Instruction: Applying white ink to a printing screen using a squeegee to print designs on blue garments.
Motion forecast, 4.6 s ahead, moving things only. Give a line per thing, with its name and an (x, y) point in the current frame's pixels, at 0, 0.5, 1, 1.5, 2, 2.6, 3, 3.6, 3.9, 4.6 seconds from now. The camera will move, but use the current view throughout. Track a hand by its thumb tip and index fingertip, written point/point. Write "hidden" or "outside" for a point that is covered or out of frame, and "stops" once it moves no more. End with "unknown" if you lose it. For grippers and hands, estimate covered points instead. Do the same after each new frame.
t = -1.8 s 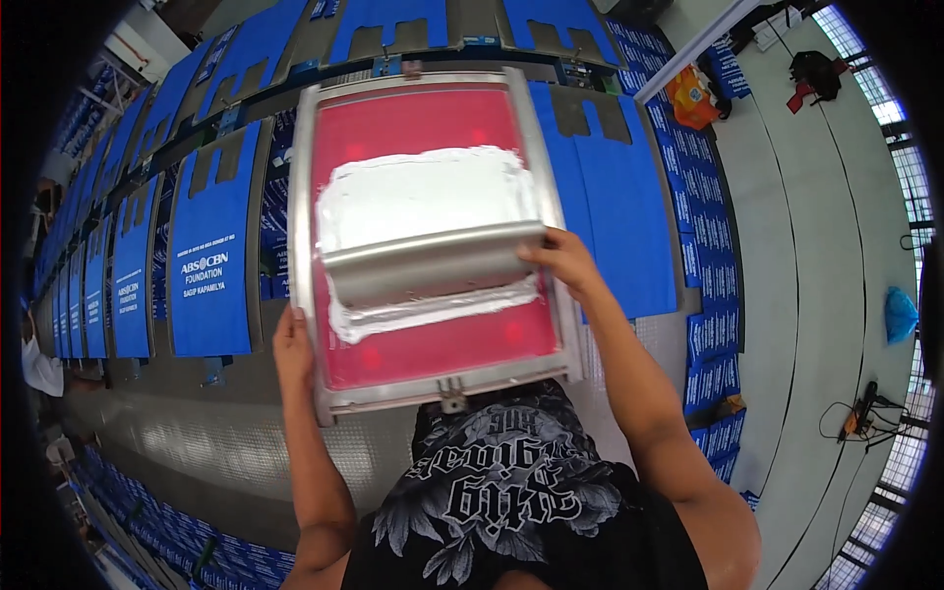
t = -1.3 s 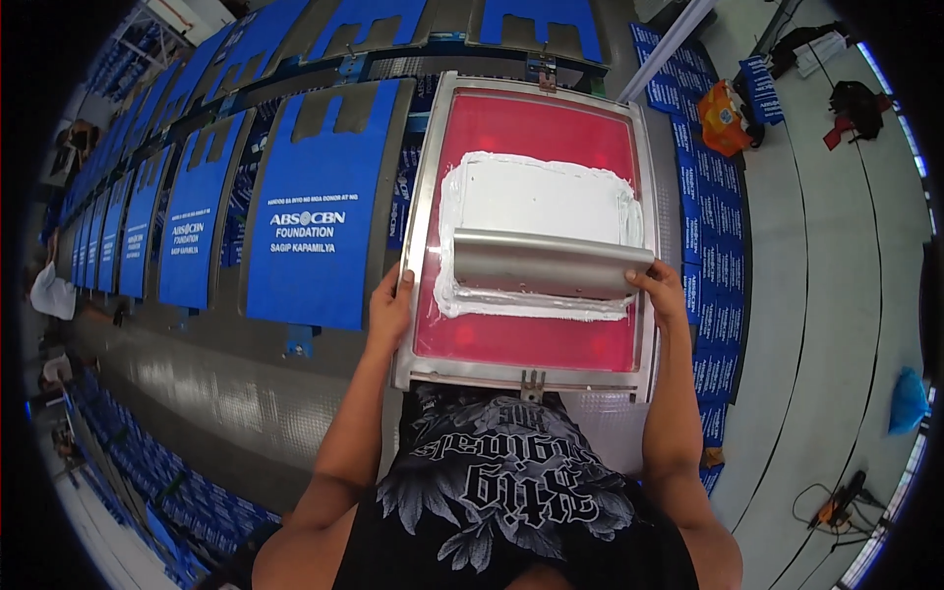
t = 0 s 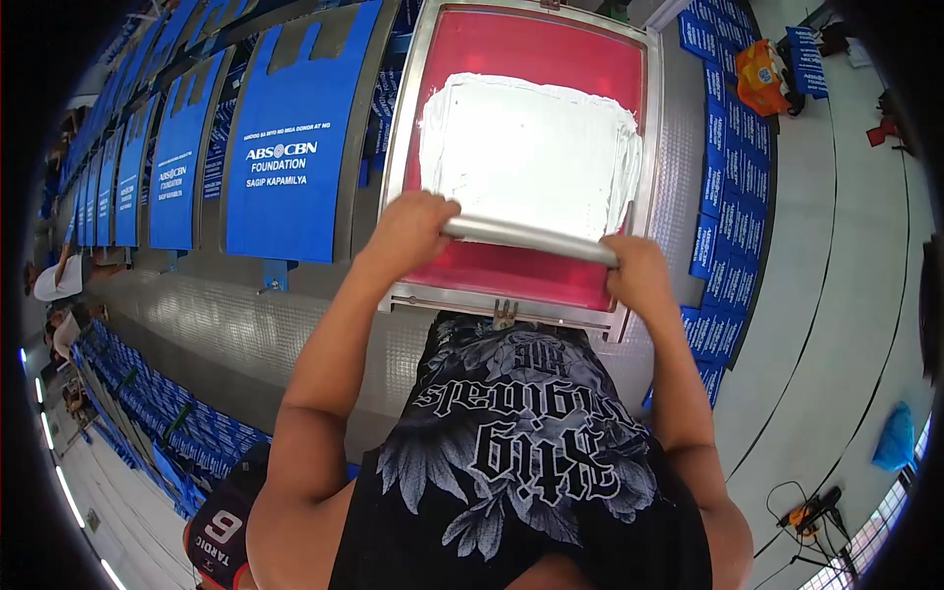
metal-handled squeegee: (528, 240) (521, 243) (542, 129) (547, 106) (545, 134) (532, 77) (527, 67) (515, 228) (517, 251) (534, 192)
left hand: (446, 236)/(452, 210) (430, 252)/(443, 223) (473, 129)/(463, 109) (485, 106)/(475, 88) (472, 136)/(471, 114) (508, 331)/(502, 343) (518, 335)/(512, 356) (518, 332)/(511, 355) (513, 314)/(500, 335) (387, 217)/(375, 218)
right hand: (617, 267)/(604, 243) (614, 270)/(600, 243) (632, 161)/(618, 137) (632, 143)/(616, 123) (627, 166)/(615, 144) (618, 103)/(604, 76) (605, 86)/(581, 64) (591, 253)/(570, 227) (583, 275)/(576, 249) (613, 225)/(616, 209)

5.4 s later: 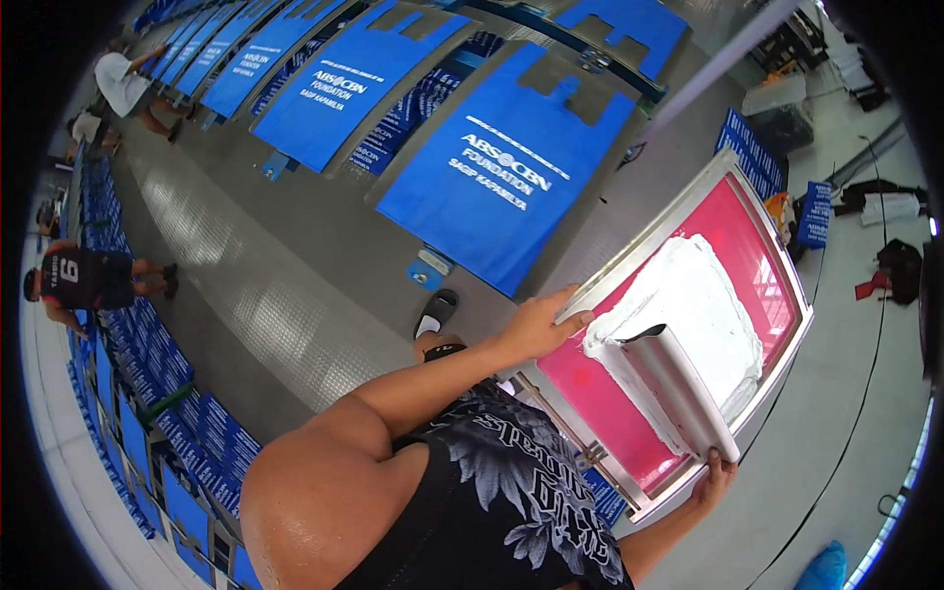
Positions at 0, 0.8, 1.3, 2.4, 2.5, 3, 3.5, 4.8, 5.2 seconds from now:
red mesh printing screen with metal frame: (676, 333) (825, 213) (808, 107) (657, 8) (643, 4) outside (628, 33) (605, 43) (611, 35)
metal-handled squeegee: (683, 391) (827, 268) (822, 145) (669, 25) (653, 17) (600, 4) (626, 24) (609, 28) (611, 26)
left hand: (595, 318)/(578, 288) (765, 174)/(739, 162) (765, 81)/(745, 81) (661, 20)/(644, 25) (655, 19)/(641, 26) (642, 21)/(636, 30) (697, 50)/(704, 68) (691, 70)/(694, 86) (687, 52)/(692, 70)
right hand: (711, 451)/(724, 441) (870, 317)/(871, 309) (860, 169)/(858, 164) (693, 20)/(686, 17) (674, 11)/(666, 7) outside (589, 1)/(583, 4) (577, 6)/(567, 9) outside/(566, 5)

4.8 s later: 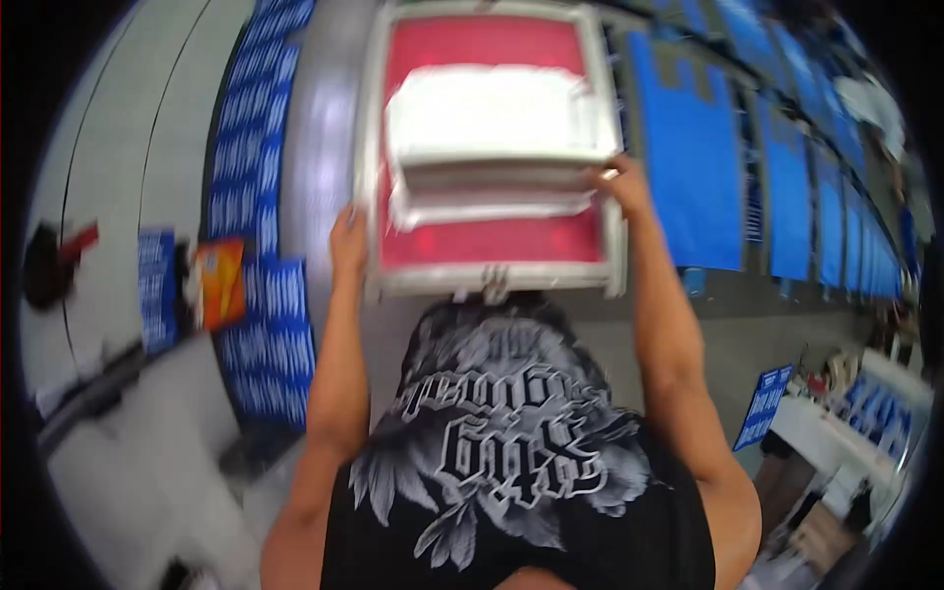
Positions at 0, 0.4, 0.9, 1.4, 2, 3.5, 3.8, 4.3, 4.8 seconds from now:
metal-handled squeegee: (506, 177) (506, 184) (511, 199) (517, 199) (519, 184) (501, 222) (497, 234) (490, 123) (495, 169)
left hand: (362, 214)/(355, 209) (369, 213)/(359, 213) (377, 224)/(362, 222) (434, 204)/(442, 184) (463, 247)/(458, 217) (419, 248)/(425, 218) (424, 256)/(427, 230) (429, 134)/(424, 125) (428, 186)/(433, 166)
right hand: (577, 179)/(582, 165) (589, 184)/(589, 168) (591, 198)/(590, 180) (604, 213)/(593, 195) (604, 150)/(579, 133) (593, 224)/(580, 205) (588, 243)/(571, 223) (567, 124)/(552, 111) (576, 180)/(560, 161)

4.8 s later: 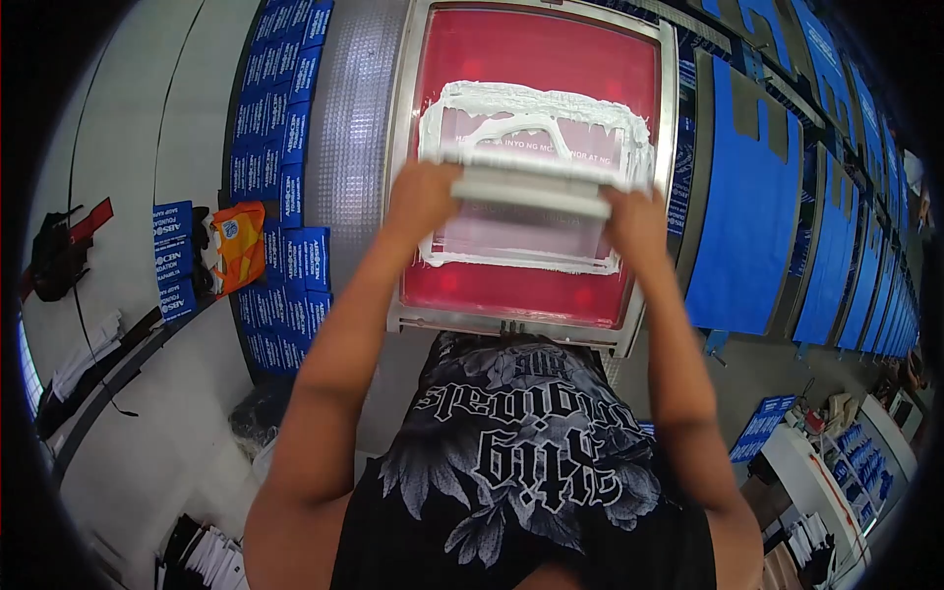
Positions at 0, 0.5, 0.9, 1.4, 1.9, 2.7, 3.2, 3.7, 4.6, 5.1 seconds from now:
red mesh printing screen with metal frame: (529, 168) (529, 168) (529, 168) (529, 168) (527, 165) (539, 159) (533, 164) (616, 193) (712, 210) (717, 209)
metal-handled squeegee: (531, 192) (528, 209) (522, 262) (536, 100) (523, 78) (526, 283) (526, 224) (633, 247) (726, 241) (724, 251)
left hand: (453, 200)/(460, 177) (449, 214)/(458, 194) (436, 266)/(448, 246) (464, 106)/(451, 83) (517, 336)/(517, 352) (528, 332)/(517, 354) (408, 259)/(403, 262) (464, 259)/(452, 236) (631, 250)/(611, 235) (643, 256)/(613, 237)
right hand: (619, 219)/(606, 193) (615, 231)/(603, 209) (614, 281)/(601, 258) (633, 121)/(611, 97) (612, 107)/(595, 74) (578, 303)/(565, 275) (612, 248)/(618, 225) (718, 280)/(717, 260) (779, 269)/(776, 257) (776, 275)/(774, 259)

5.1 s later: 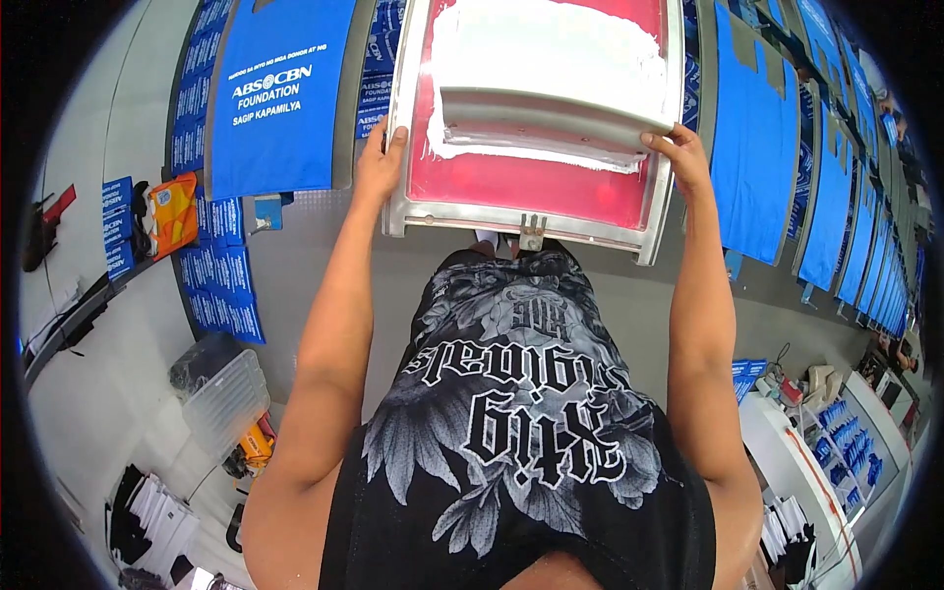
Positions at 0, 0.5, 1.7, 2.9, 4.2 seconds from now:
metal-handled squeegee: (553, 118) (557, 89) (549, 140) (556, 62) (549, 184)
left hand: (406, 128)/(389, 122) (468, 77)/(470, 59) (460, 144)/(473, 125) (490, 63)/(482, 41) (545, 243)/(537, 270)
right hand: (644, 139)/(644, 124) (652, 119)/(639, 98) (633, 168)/(620, 141) (636, 88)/(624, 71) (605, 199)/(591, 174)

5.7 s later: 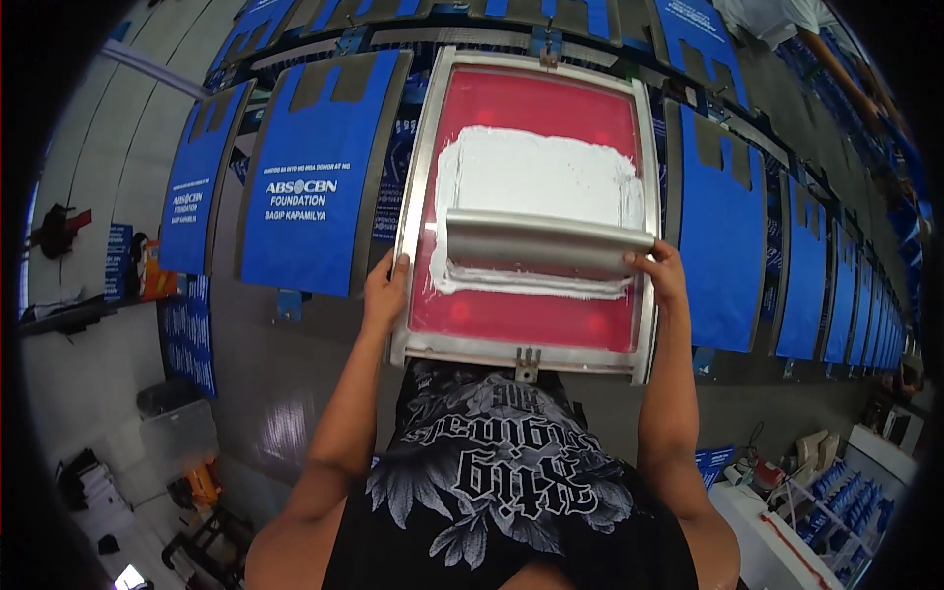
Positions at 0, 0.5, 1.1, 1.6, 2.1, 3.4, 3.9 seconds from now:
metal-handled squeegee: (547, 245) (534, 232) (534, 280) (532, 280) (543, 182) (538, 124) (527, 126)
left hand: (405, 256)/(406, 247) (403, 238)/(401, 236) (455, 274)/(464, 258) (449, 294)/(458, 263) (477, 186)/(472, 167) (477, 128)/(460, 101) (523, 366)/(518, 384)
right hand: (630, 258)/(632, 242) (614, 246)/(616, 230) (619, 297)/(608, 282) (616, 297)/(602, 272) (625, 207)/(611, 184) (629, 144)/(608, 125) (591, 136)/(575, 113)

